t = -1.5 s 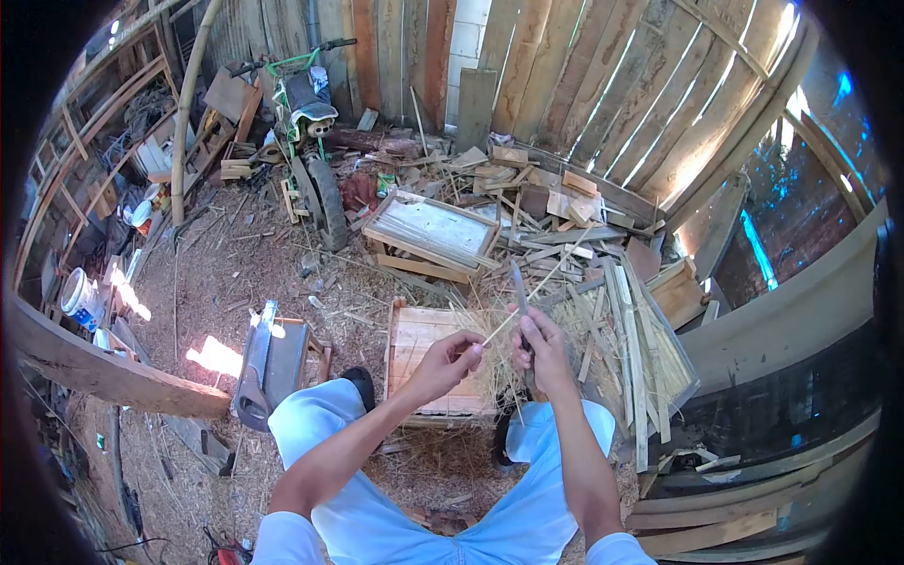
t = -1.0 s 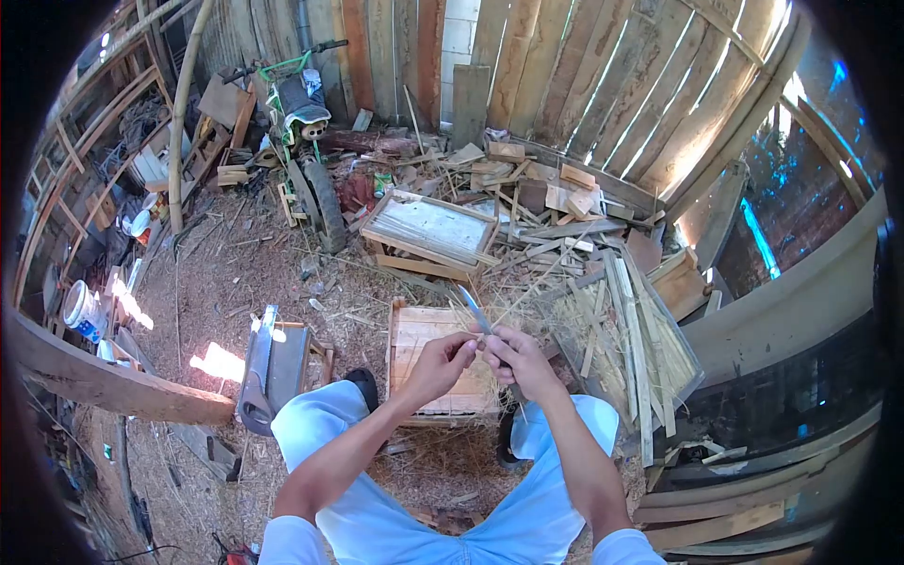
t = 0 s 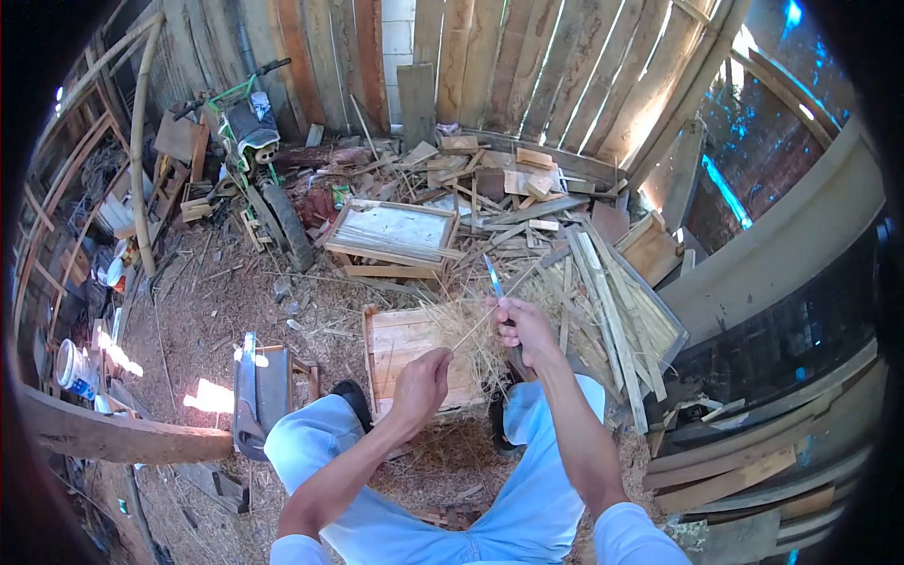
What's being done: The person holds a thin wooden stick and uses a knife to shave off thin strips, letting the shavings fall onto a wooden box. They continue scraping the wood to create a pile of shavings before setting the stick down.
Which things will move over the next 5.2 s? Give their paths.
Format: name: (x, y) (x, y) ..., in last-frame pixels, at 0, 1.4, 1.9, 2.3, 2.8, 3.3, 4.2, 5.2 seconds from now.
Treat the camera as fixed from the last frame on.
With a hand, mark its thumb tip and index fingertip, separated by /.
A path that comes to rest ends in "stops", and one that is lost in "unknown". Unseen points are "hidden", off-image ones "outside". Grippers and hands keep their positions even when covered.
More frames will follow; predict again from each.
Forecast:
thin wooden stick: (489, 315) (468, 336) (468, 334) (468, 338) (470, 334) (447, 290) (412, 287) (401, 314)
knife with a dark handle: (500, 295) (519, 300) (502, 292) (530, 292) (493, 299) (558, 277) (468, 296) (423, 327)
left hand: (447, 357)/(450, 351) (439, 362)/(442, 356) (441, 361)/(444, 353) (433, 364)/(437, 356) (440, 361)/(443, 354) (408, 344)/(409, 340) (419, 317)/(425, 313) (398, 310)/(396, 301)
right hand: (504, 298)/(489, 300) (520, 297)/(506, 300) (509, 296)/(495, 304) (528, 290)/(515, 297) (503, 305)/(490, 311) (560, 278)/(544, 282) (455, 319)/(456, 308) (428, 345)/(430, 346)

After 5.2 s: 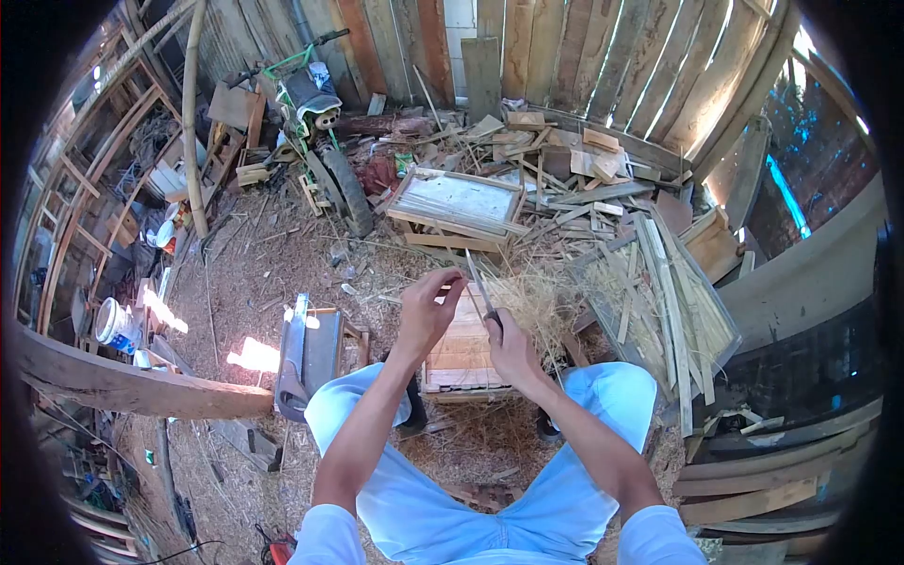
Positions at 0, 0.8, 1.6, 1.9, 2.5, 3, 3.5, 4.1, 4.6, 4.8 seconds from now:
thin wooden stick: (466, 284) (469, 292) stops
knife with a dark handle: (486, 299) (482, 322) (497, 342) (502, 350) (482, 321) (483, 325) (495, 345) (490, 339) (480, 311) (482, 324)
right hand: (490, 319)/(491, 320) (489, 339)/(496, 336) (501, 360)/(505, 347) (498, 359)/(499, 350) (485, 334)/(493, 335) (490, 352)/(494, 341) (499, 356)/(504, 342) (497, 352)/(502, 342) (481, 334)/(486, 329) (483, 335)/(489, 334)

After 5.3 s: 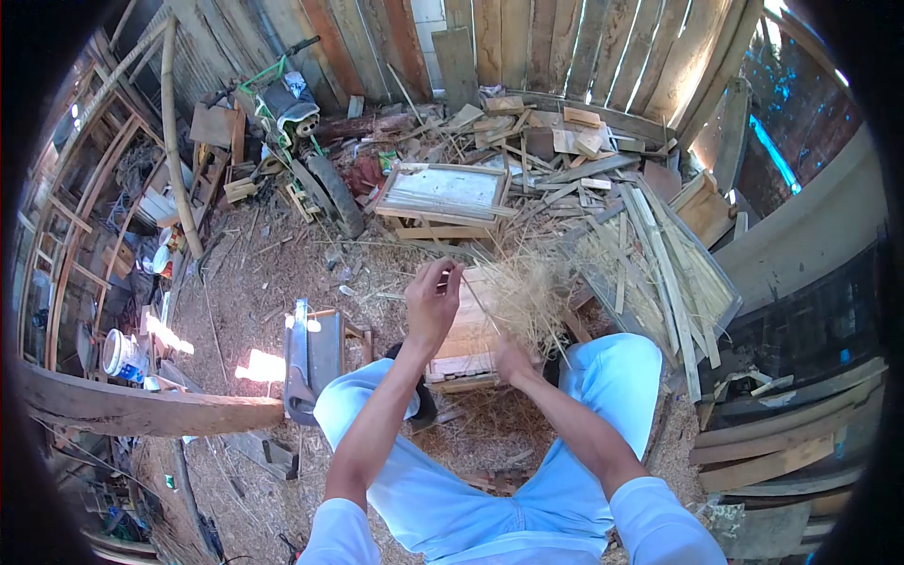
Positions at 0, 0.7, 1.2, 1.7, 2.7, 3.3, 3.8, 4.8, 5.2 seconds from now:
knife with a dark handle: (497, 329) (488, 320) (482, 309) (485, 317) (492, 327) (498, 331) (488, 324) (490, 331) (484, 324)
right hand: (498, 343)/(501, 327) (493, 335)/(499, 322) (483, 319)/(489, 314) (489, 332)/(492, 325) (497, 342)/(497, 333) (500, 338)/(503, 328) (492, 333)/(497, 327) (489, 335)/(494, 324) (489, 341)/(497, 322)

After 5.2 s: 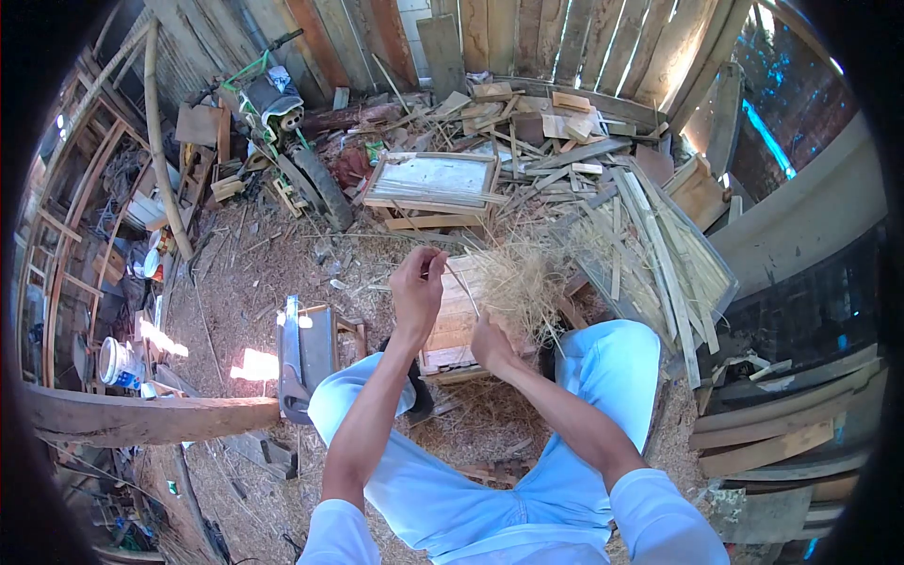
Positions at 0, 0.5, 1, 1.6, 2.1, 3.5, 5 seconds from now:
left hand: (442, 251)/(438, 254) (439, 251)/(435, 254) (434, 258)/(431, 262) (428, 260)/(426, 261) (427, 267)/(424, 268) (428, 263)/(424, 266) (434, 263)/(427, 269)
right hand: (483, 331)/(491, 312) (478, 327)/(486, 313) (478, 334)/(481, 320) stops

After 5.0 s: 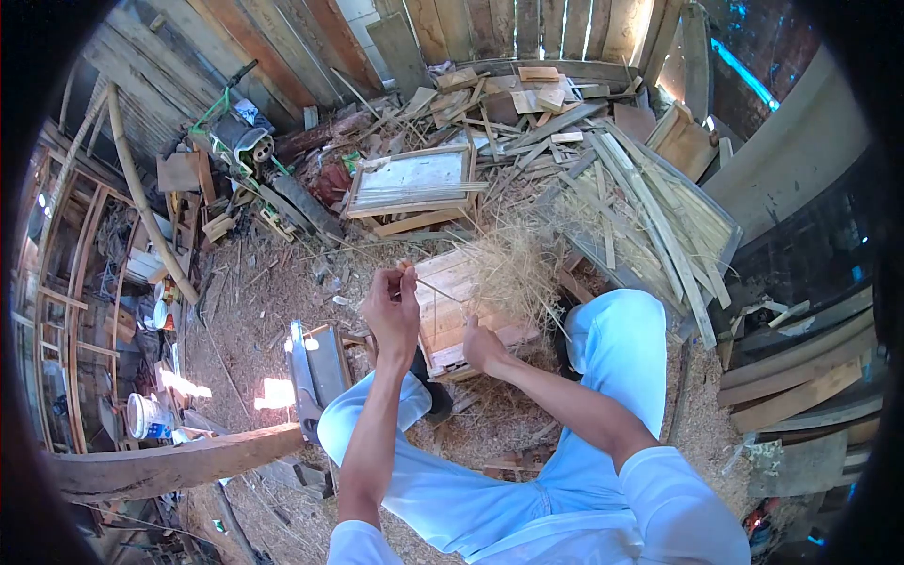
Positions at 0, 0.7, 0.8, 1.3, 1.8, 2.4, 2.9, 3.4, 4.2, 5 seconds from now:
knife with a dark handle: (468, 316) (464, 316) (479, 324) (451, 307) (450, 302) (439, 302) (464, 311) (429, 300) (435, 300) (447, 303)
right hand: (472, 334)/(477, 319) (476, 333)/(479, 321) (477, 335)/(479, 321) (462, 329)/(466, 315) (460, 317)/(464, 312) (444, 313)/(450, 309) (472, 329)/(470, 317) (441, 319)/(445, 310) (449, 319)/(452, 311) (452, 314)/(459, 310)

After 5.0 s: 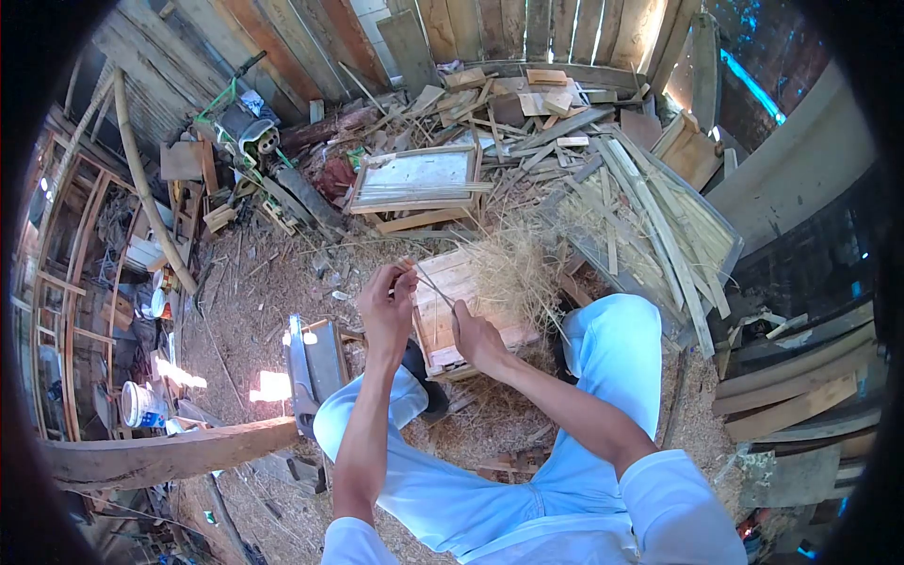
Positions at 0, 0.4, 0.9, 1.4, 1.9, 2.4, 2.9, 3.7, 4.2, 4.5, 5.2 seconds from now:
thin wooden stick: (418, 278) (421, 278) (416, 274) (426, 276) (473, 244) (515, 224) (474, 203) (478, 200) (468, 212) (472, 208) (478, 238)
knife with a dark handle: (449, 302) (450, 301) (473, 323) (484, 258) (492, 218) (542, 190) (484, 231) (467, 240) (499, 213) (459, 257) (520, 208)
left hand: (408, 271)/(408, 274) (410, 274)/(412, 270) (407, 268)/(406, 261) (411, 254)/(409, 244) (472, 291)/(477, 277) (490, 318)/(493, 311) (456, 279)/(468, 268) (449, 278)/(460, 267) (434, 286)/(446, 278) (441, 276)/(453, 276) (442, 295)/(450, 296)
right hand: (453, 314)/(461, 310) (462, 320)/(463, 309) (482, 334)/(484, 322) (479, 262)/(484, 260) (480, 240)/(475, 240) (517, 205)/(521, 201) (494, 237)/(496, 234) (482, 239)/(490, 238) (509, 224)/(511, 222) (471, 263)/(475, 255) (530, 219)/(532, 218)

